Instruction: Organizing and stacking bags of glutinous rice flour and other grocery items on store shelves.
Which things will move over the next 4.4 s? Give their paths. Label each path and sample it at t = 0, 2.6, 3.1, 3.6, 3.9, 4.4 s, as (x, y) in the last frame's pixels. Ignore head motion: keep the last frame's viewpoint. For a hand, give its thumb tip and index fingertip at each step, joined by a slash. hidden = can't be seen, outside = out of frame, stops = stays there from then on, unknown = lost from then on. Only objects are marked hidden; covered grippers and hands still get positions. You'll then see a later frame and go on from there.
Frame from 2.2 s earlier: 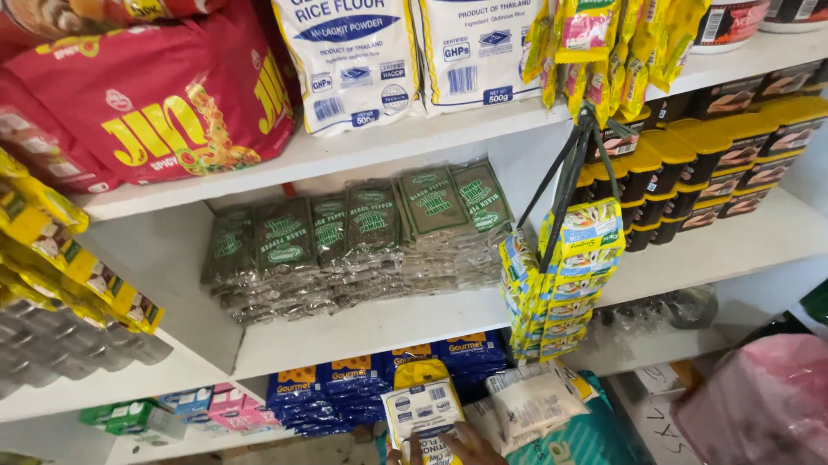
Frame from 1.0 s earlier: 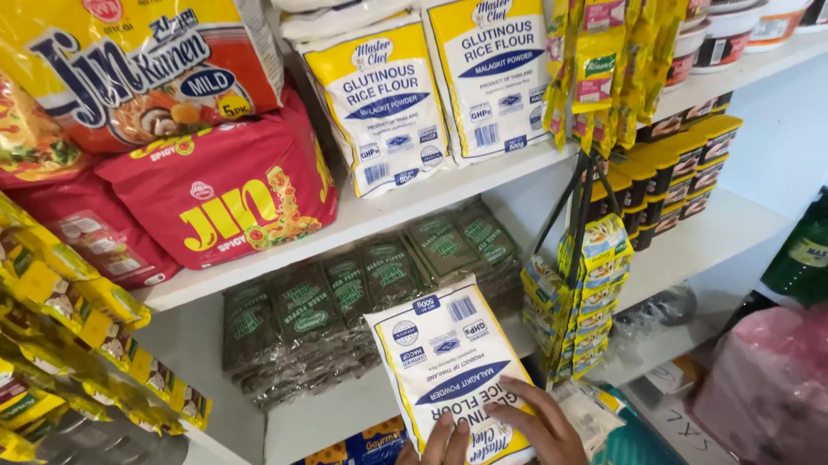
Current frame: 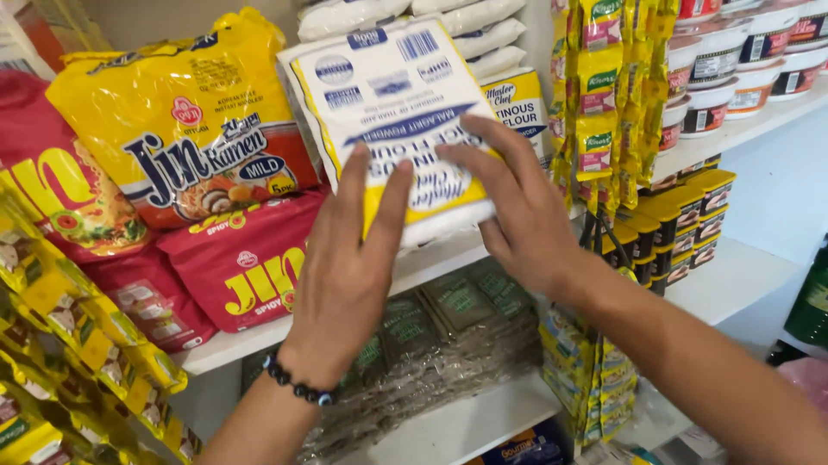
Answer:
stack of white and yellow glutinous rice flour bags: (395, 127) outside (381, 4) (389, 14) (358, 41) hidden
left hand: (384, 225)/(405, 168) outside outside (374, 13)/(357, 5) (432, 53)/(427, 16) (552, 347)/(534, 300)

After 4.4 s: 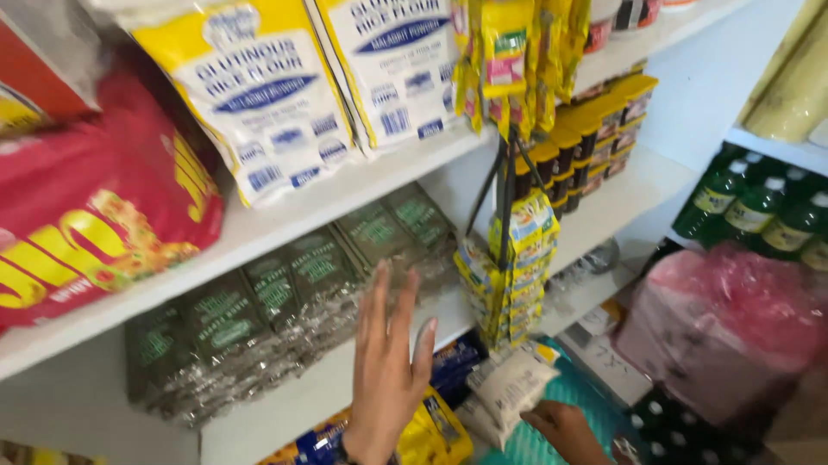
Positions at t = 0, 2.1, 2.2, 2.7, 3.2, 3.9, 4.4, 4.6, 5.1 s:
white and yellow glutinous rice flour bags: (512, 382) (506, 401) (505, 404) (495, 403) (503, 397) (507, 410) (504, 411) stops
left hand: (434, 323)/(411, 272) outside outside (521, 451)/(499, 412) (497, 423)/(485, 407) (502, 423)/(487, 411) (507, 455)/(484, 437) outside/(482, 449) (508, 463)/(485, 438)
right hand: (526, 419)/(531, 418) (542, 387)/(543, 380) (540, 392)/(544, 392) (528, 426)/(533, 428) (520, 402)/(516, 395) (541, 417)/(535, 410) (536, 415)/(528, 406) (531, 430)/(530, 409) (534, 441)/(516, 407)

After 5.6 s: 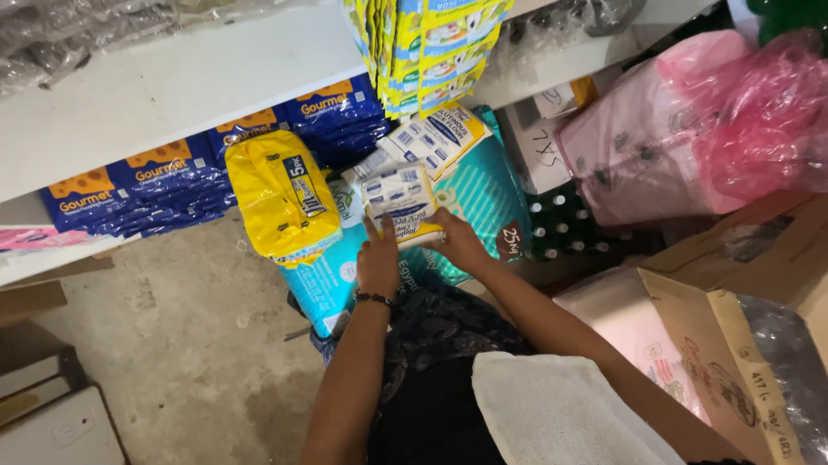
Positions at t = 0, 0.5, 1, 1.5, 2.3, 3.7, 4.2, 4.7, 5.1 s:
white and yellow glutinous rice flour bags: (401, 207) (400, 209) (396, 213) (397, 214) (398, 235) (409, 230) (400, 225) (396, 230) (388, 233)
left hand: (384, 248)/(383, 214) (376, 254)/(377, 221) (382, 255)/(377, 226) (382, 254)/(379, 228) (382, 274)/(389, 246) (402, 238)/(400, 229) (395, 236)/(391, 226) (408, 282)/(371, 236) (385, 261)/(386, 233)
right hand: (422, 245)/(429, 218) (452, 243)/(442, 198) (436, 249)/(421, 227) (434, 253)/(418, 229) (434, 257)/(425, 218) (444, 256)/(443, 229) (436, 255)/(426, 226) (423, 258)/(400, 228) (424, 263)/(400, 235)

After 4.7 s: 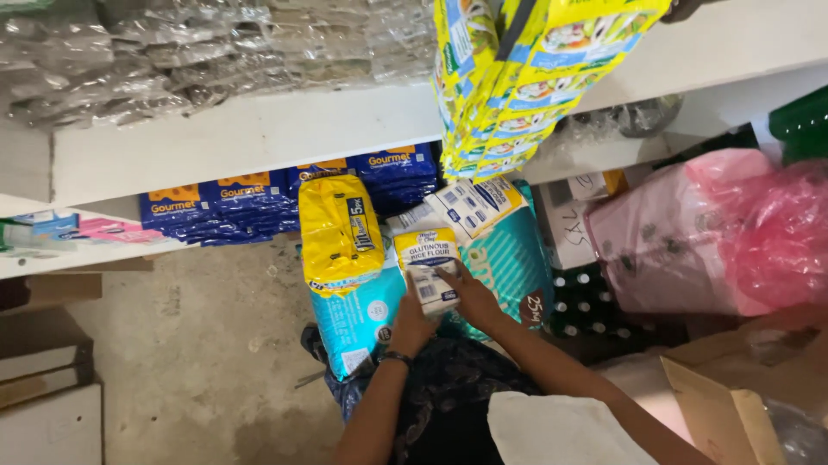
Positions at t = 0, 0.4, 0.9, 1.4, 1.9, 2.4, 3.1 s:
white and yellow glutinous rice flour bags: (431, 269) (423, 270) (422, 274) (407, 290) (352, 303) (258, 281) outside
left hand: (436, 320)/(407, 271) (416, 297)/(421, 271) (411, 296)/(421, 277) (383, 317)/(405, 291) (310, 350)/(334, 303) (219, 344)/(231, 300) outside
right hand: (454, 299)/(436, 267) (453, 303)/(434, 274) (439, 311)/(435, 279) (421, 332)/(426, 296) (374, 363)/(368, 310) (287, 368)/(283, 299) (58, 401)/outside

